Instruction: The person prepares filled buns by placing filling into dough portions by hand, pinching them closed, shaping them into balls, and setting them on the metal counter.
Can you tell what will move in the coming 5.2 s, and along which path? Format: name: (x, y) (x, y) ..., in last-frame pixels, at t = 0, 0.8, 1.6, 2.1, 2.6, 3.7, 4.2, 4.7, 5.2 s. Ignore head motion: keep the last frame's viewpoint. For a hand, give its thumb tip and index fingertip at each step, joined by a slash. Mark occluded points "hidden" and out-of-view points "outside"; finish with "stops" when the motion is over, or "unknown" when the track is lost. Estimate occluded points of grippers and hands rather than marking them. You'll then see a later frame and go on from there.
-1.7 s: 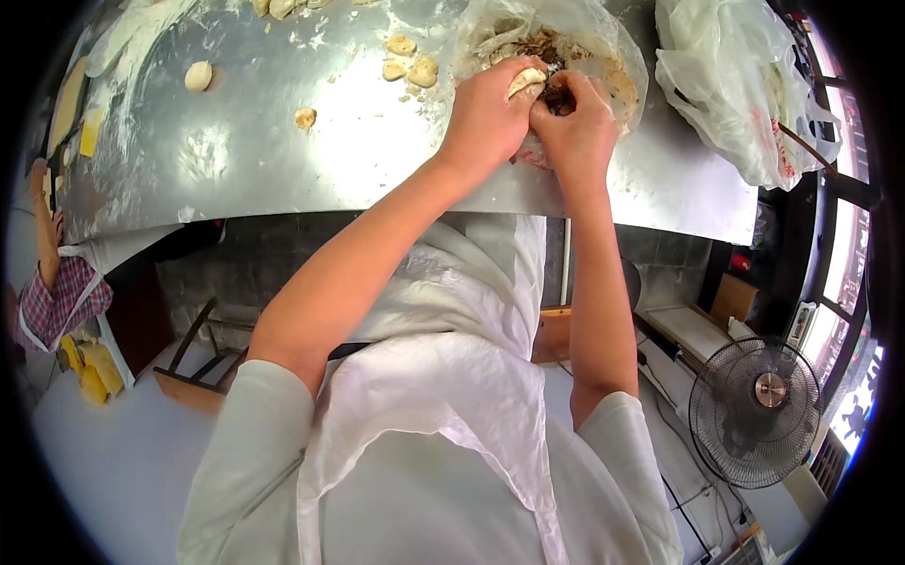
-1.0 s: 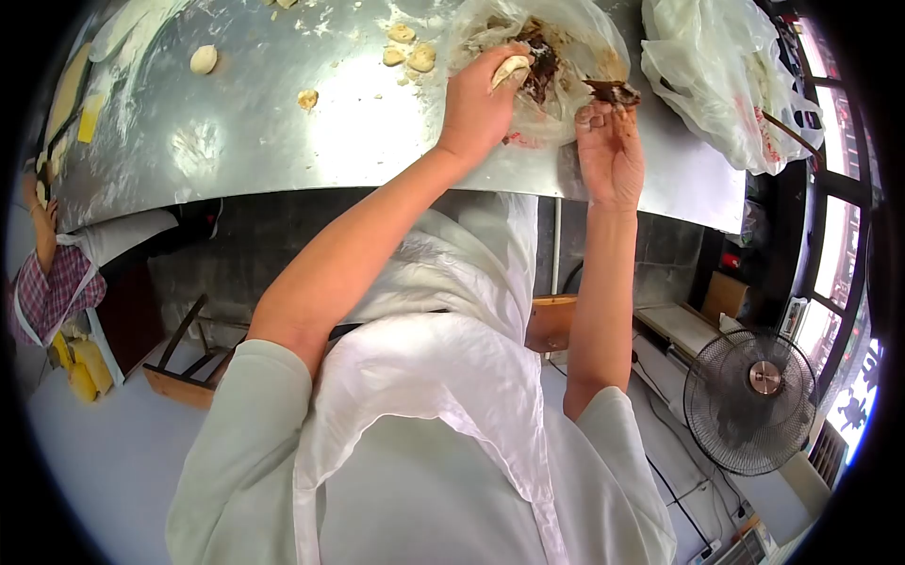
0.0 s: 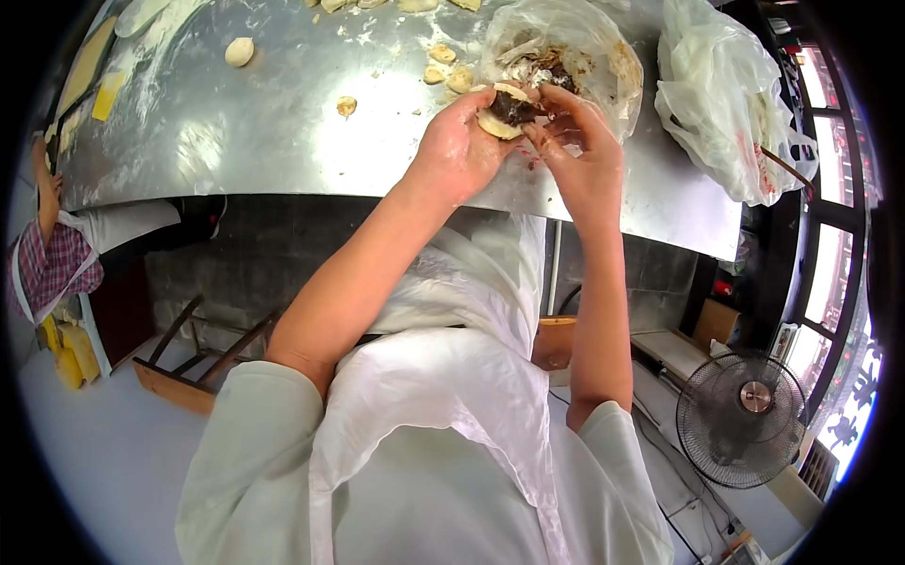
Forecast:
pale dough portion (bun): (503, 113) (496, 106) (480, 120) (489, 125) (482, 139) (440, 173) (382, 147) (374, 124) (399, 148)
clump of dark filling: (512, 107) (504, 108) (480, 112) (493, 124) (485, 133) (437, 166) hidden hidden hidden
left hand: (484, 80)/(514, 79) (505, 117)/(516, 90) (455, 91)/(485, 84) (455, 96)/(492, 89) (478, 97)/(504, 91) (415, 144)/(446, 147) (373, 138)/(393, 134) (342, 115)/(382, 110) (379, 126)/(424, 127)
right hand: (534, 128)/(546, 91) (538, 101)/(547, 88) (561, 103)/(568, 82) (565, 119)/(581, 87) (481, 137)/(503, 67) (408, 191)/(425, 90) (376, 170)/(365, 115) (365, 94)/(360, 92) (385, 117)/(379, 124)

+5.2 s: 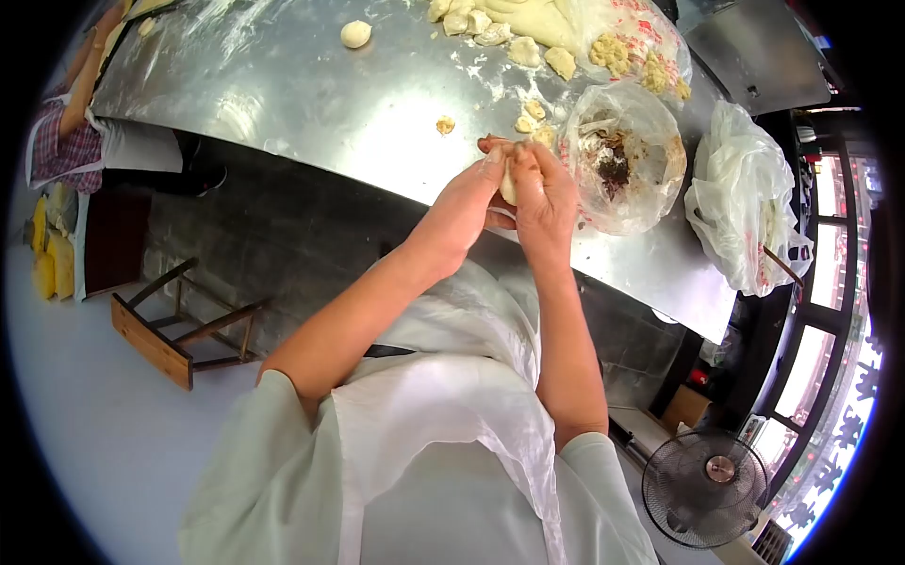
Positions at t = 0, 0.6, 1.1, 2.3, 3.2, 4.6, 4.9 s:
pale dough portion (bun): (509, 178) (496, 172) (518, 182) (395, 116) (401, 49) (375, 34) (375, 34)
pale dough portion (bun): hidden hidden hidden hidden hidden (492, 123) (482, 157)
left hand: (500, 154)/(528, 168) (475, 139)/(514, 158) (492, 151)/(529, 177) (406, 111)/(403, 93) (329, 112)/(337, 103) (455, 123)/(456, 107) (391, 137)/(401, 122)
right hand: (514, 149)/(497, 152) (495, 137)/(483, 137) (516, 148)/(495, 150) (450, 108)/(477, 71) (384, 60)/(398, 33) (484, 148)/(492, 111) (492, 133)/(511, 100)

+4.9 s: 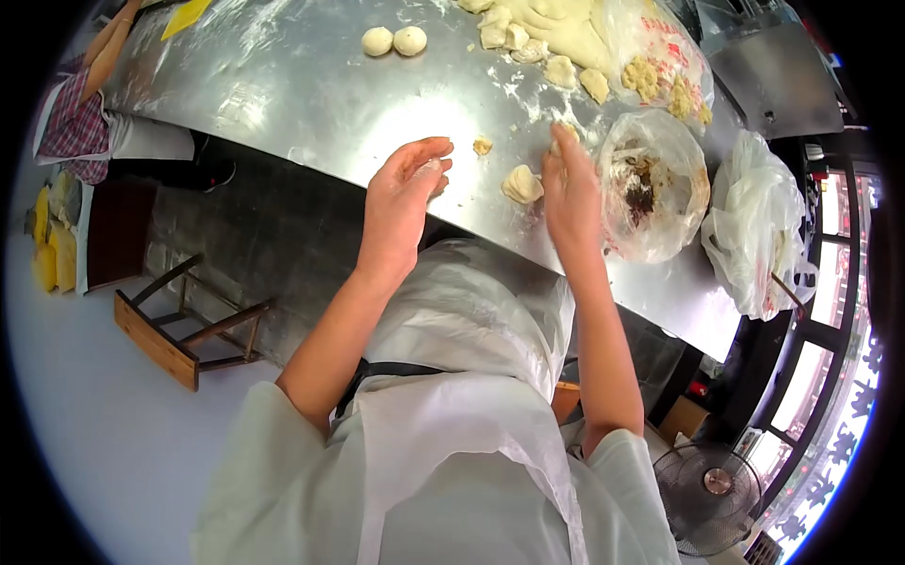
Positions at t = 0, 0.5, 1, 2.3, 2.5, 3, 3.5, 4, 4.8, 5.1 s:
pale dough portion (bun): (522, 184) (521, 195) (519, 207) (639, 186) (643, 189) (642, 186) (637, 198) (623, 187) (631, 187) (636, 193)
clump of dark filling: hidden hidden hidden (647, 205) (655, 208) (678, 205) (648, 201) (627, 181) (636, 197) (640, 203)
left hand: (436, 161)/(444, 144) (469, 165)/(480, 153) (512, 180)/(520, 178) (649, 193)/(650, 178) (648, 197)/(650, 182) (658, 192)/(657, 177) (658, 207)/(657, 197) (639, 187)/(636, 173) (644, 183)/(644, 181) (644, 188)/(649, 185)
right hand: (534, 161)/(553, 127) (488, 141)/(518, 107) (521, 203)/(536, 190) (641, 204)/(648, 198) (648, 205)/(654, 197) (676, 218)/(682, 204) (653, 223)/(660, 207) (665, 205)/(667, 184) (654, 223)/(659, 214) (673, 233)/(673, 221)

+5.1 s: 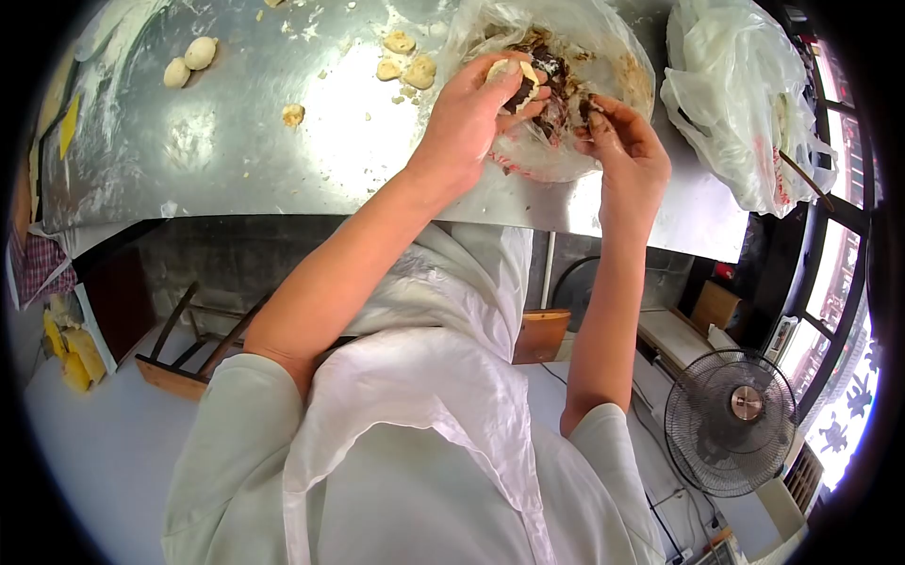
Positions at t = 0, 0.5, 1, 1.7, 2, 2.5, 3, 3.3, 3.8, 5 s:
pale dough portion (bun): (515, 81) (505, 110) (460, 106) (463, 122) (455, 118) (442, 113) (485, 109) (514, 92) (528, 103) (455, 96)
clump of dark filling: (519, 93) (512, 120) (466, 107) (466, 124) (459, 121) (439, 108) (481, 103) (514, 79) (532, 93) (463, 99)
left hand: (513, 70)/(531, 63) (497, 94)/(522, 78) (452, 87)/(476, 71) (457, 106)/(489, 92) (446, 100)/(476, 85) (445, 102)/(469, 79) (487, 99)/(508, 94) (529, 90)/(540, 95) (507, 68)/(527, 80) (470, 101)/(477, 76)
right hand: (597, 119)/(596, 101) (531, 123)/(534, 98) (562, 136)/(580, 84) (531, 126)/(536, 107) (505, 130)/(501, 105) (484, 141)/(494, 73) (448, 148)/(498, 63) (489, 110)/(506, 47) (484, 118)/(531, 46) (510, 118)/(525, 34)

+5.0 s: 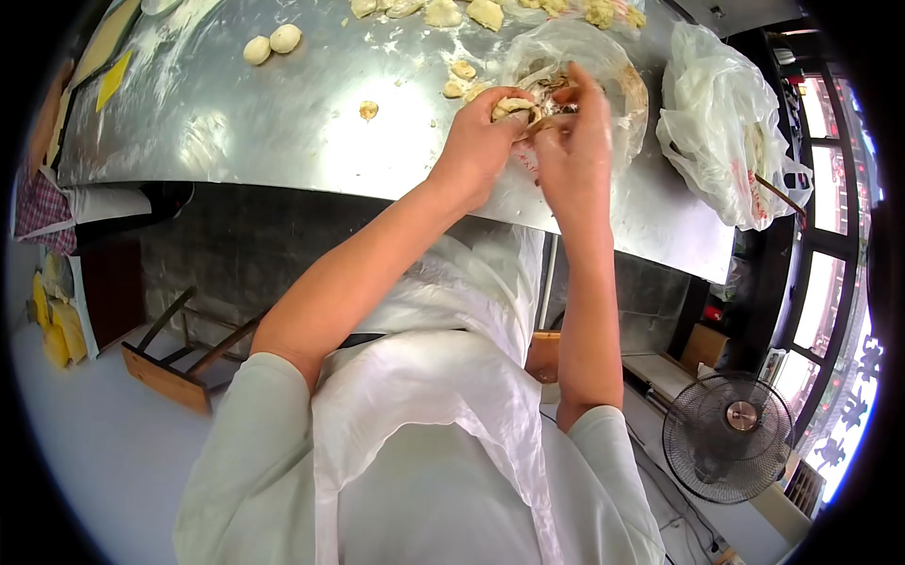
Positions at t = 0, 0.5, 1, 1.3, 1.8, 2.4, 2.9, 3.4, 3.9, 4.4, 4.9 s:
pale dough portion (bun): (515, 112) (485, 147) (440, 190) (460, 201) (480, 188) (545, 139) (535, 145) (533, 159) (474, 143) (477, 169) (457, 188)
clump of dark filling: (520, 114) (481, 148) (440, 186) (462, 198) (482, 188) (549, 141) (540, 146) (539, 160) (478, 138) (468, 159) (455, 184)
left hand: (527, 116)/(531, 100) (498, 142)/(504, 134) (418, 164)/(450, 175) (449, 177)/(477, 179) (470, 163)/(495, 165) (544, 124)/(552, 123) (521, 122)/(543, 122) (527, 143)/(542, 136) (471, 131)/(481, 116) (483, 156)/(495, 157) (436, 162)/(462, 169)
right hand: (559, 127)/(573, 72) (473, 171)/(486, 112) (442, 195)/(459, 138) (544, 192)/(552, 182) (584, 155)/(590, 151) (572, 157)/(579, 152) (590, 156)/(588, 151) (545, 171)/(554, 150) (538, 175)/(544, 120) (456, 189)/(474, 133) (430, 205)/(467, 110)

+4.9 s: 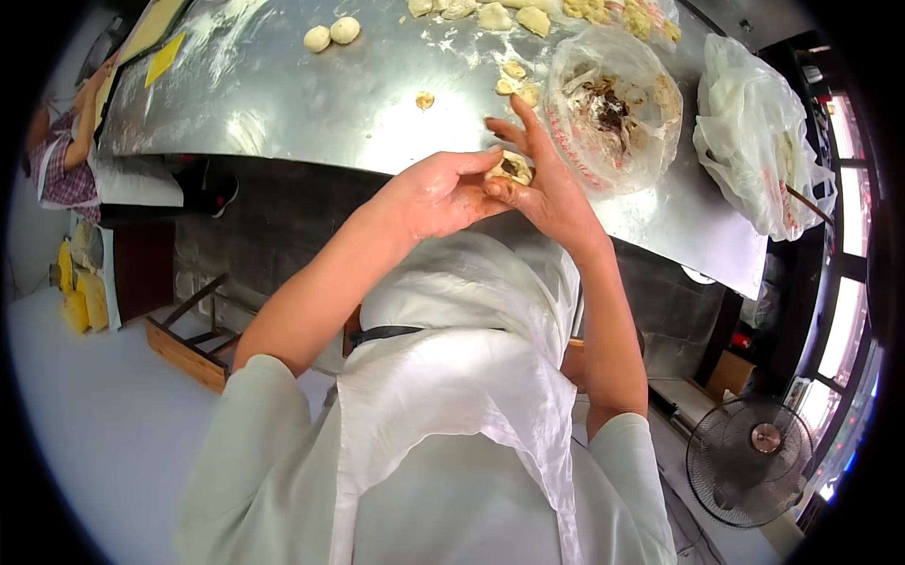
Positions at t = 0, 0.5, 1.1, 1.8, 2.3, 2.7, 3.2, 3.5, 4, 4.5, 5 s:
pale dough portion (bun): (511, 171) (504, 156) (428, 111) (499, 144) (492, 139) (455, 111) (445, 102) (451, 106) (459, 111) (342, 19) (347, 18)
left hand: (491, 146)/(514, 156) (496, 156)/(506, 163) (435, 105)/(473, 109) (485, 131)/(522, 153) (471, 125)/(511, 146) (443, 103)/(486, 109) (467, 104)/(466, 90) (486, 135)/(484, 91) (385, 129)/(391, 116) (362, 119)/(367, 105) (417, 129)/(430, 119)
right hand: (486, 181)/(522, 99) (484, 172)/(491, 123) (467, 88)/(463, 58) (483, 136)/(485, 96) (481, 125)/(478, 98) (478, 71)/(457, 82) (520, 76)/(524, 60) (534, 137)/(538, 113) (463, 131)/(469, 95) (348, 39)/(353, 10) (507, 135)/(507, 116)

